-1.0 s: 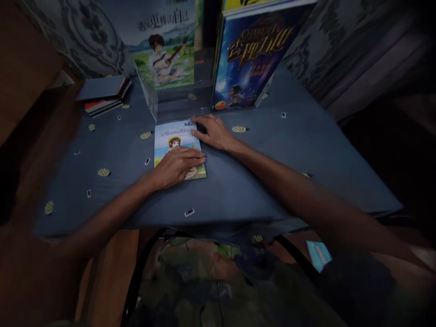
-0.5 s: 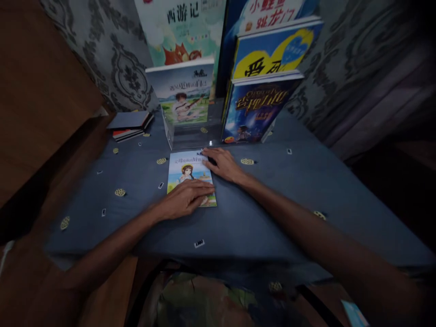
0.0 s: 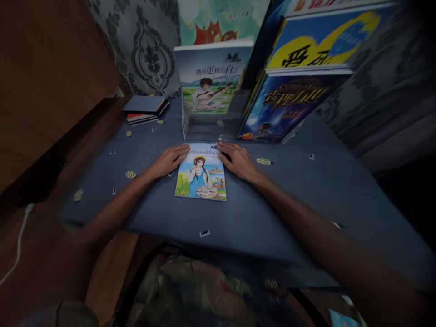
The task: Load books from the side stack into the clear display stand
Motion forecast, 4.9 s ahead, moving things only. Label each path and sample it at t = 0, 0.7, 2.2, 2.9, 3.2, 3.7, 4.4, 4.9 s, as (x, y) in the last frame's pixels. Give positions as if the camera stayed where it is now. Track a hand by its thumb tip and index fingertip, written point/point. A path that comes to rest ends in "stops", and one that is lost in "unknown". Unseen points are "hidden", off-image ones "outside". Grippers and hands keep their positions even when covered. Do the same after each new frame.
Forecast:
paperback with girl in straw hat on cover: (202, 169) (202, 169) (199, 162) (194, 165) (195, 167) (191, 176) (191, 164) (192, 165)
left hand: (187, 157)/(192, 151) (177, 203)/(190, 198) (194, 186)/(193, 171) (195, 185)/(192, 166) (184, 169)/(183, 157) (177, 175)/(174, 165) (182, 163)/(176, 156) (184, 163)/(176, 159)
right hand: (218, 155)/(213, 147) (217, 155)/(212, 147) (170, 164)/(172, 159) (208, 161)/(209, 149) (216, 178)/(213, 161) (218, 167)/(209, 159) (213, 153)/(204, 148) (212, 168)/(203, 164)

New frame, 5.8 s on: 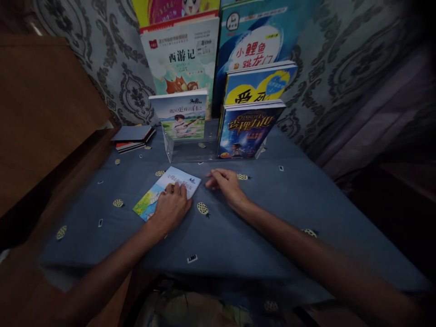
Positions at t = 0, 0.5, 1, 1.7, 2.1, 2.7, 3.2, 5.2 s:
paperback with girl in straw hat on cover: (168, 194) (169, 195) (168, 196) (171, 199) (177, 205) (176, 203) (175, 203) (181, 111)
left hand: (190, 198)/(184, 187) (181, 186)/(177, 192) (181, 187)/(178, 194) (164, 189)/(158, 187) (173, 187)/(171, 180) (174, 187)/(173, 176) (167, 183)/(165, 173) unknown
right hand: (208, 170)/(206, 179) (209, 172)/(206, 178) (208, 173)/(204, 175) (197, 188)/(192, 188) (186, 187)/(185, 177) (178, 221)/(181, 192) (176, 237)/(179, 202) (203, 104)/(198, 97)

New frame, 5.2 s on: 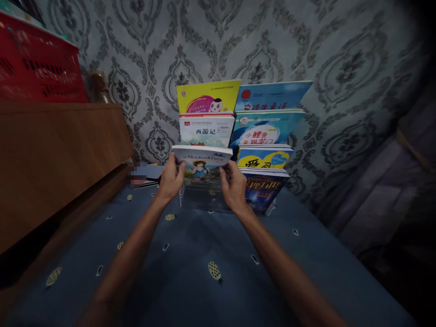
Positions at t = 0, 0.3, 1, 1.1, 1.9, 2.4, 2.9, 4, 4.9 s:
right hand: (221, 168)/(217, 162) (221, 172)/(216, 166) (219, 173)/(215, 163) (218, 173)/(215, 162) (213, 176)/(214, 162) (214, 176)/(214, 161) (216, 174)/(214, 162) (220, 168)/(215, 157) (166, 224)/(167, 229)

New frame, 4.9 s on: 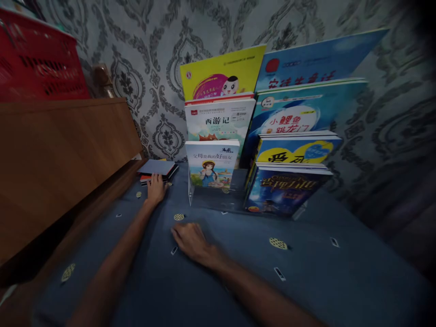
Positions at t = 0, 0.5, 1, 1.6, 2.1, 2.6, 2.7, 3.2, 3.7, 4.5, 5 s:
plain grey-blue notebook: (156, 167) (156, 166) (156, 167) (157, 167) (156, 170) (153, 181) (153, 185) (157, 223) (197, 266) (224, 271) (274, 283)
left hand: (166, 184)/(161, 174) (167, 180)/(165, 172) (160, 177)/(161, 178) (163, 177)/(165, 175) (161, 179)/(163, 180) (156, 190)/(163, 183) (156, 194)/(163, 187) (162, 234)/(169, 221) (233, 307)/(230, 290) (202, 253)/(205, 239) (238, 261)/(236, 246)
right hand: (173, 227)/(174, 231) (175, 227)/(176, 234) (175, 228)/(176, 234) (175, 228)/(176, 233) (175, 228)/(175, 234) (175, 227)/(175, 234) (176, 225)/(175, 232) (180, 224)/(177, 229) (204, 243)/(197, 237) (228, 253)/(220, 237) (281, 258)/(267, 240)

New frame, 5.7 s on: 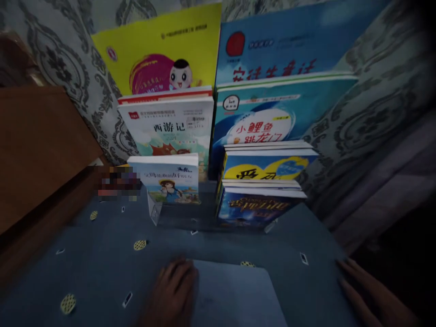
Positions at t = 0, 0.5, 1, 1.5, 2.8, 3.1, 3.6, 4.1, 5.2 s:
plain grey-blue notebook: (232, 298) (233, 313) outside (225, 313) (226, 309) (228, 315) (229, 322) (228, 322) (224, 309)
left hand: (184, 287)/(196, 272) (183, 286)/(194, 273) (172, 266)/(185, 251) (174, 268)/(184, 248) (181, 287)/(189, 264) (170, 318)/(188, 299) outside outside (198, 285)/(204, 262)
right hand: (340, 286)/(330, 260) (333, 283)/(319, 266) outside (182, 300)/(170, 280) (257, 301)/(242, 265) (257, 300)/(242, 266) (255, 298)/(241, 265) (257, 299)/(242, 265) (233, 321)/(234, 266)

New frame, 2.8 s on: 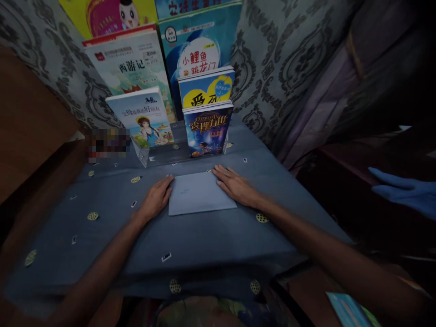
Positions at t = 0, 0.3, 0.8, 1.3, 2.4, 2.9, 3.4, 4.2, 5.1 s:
plain grey-blue notebook: (200, 193) (200, 192) (200, 192) (200, 193) (199, 193) (200, 192) (205, 175) (206, 192) (206, 193)
left hand: (171, 188)/(175, 178) (165, 199)/(176, 190) (167, 224)/(182, 213) (222, 222)/(236, 216) (182, 185)/(185, 175) (200, 214)/(201, 197) (178, 187)/(176, 194) (185, 195)/(185, 189) (184, 176)/(183, 171)
right hand: (217, 182)/(210, 172) (217, 182)/(210, 172) (216, 182)/(209, 172) (217, 181)/(210, 171) (203, 192)/(204, 172) (208, 189)/(208, 173) (229, 162)/(221, 178) (214, 188)/(221, 185) (206, 185)/(202, 174)

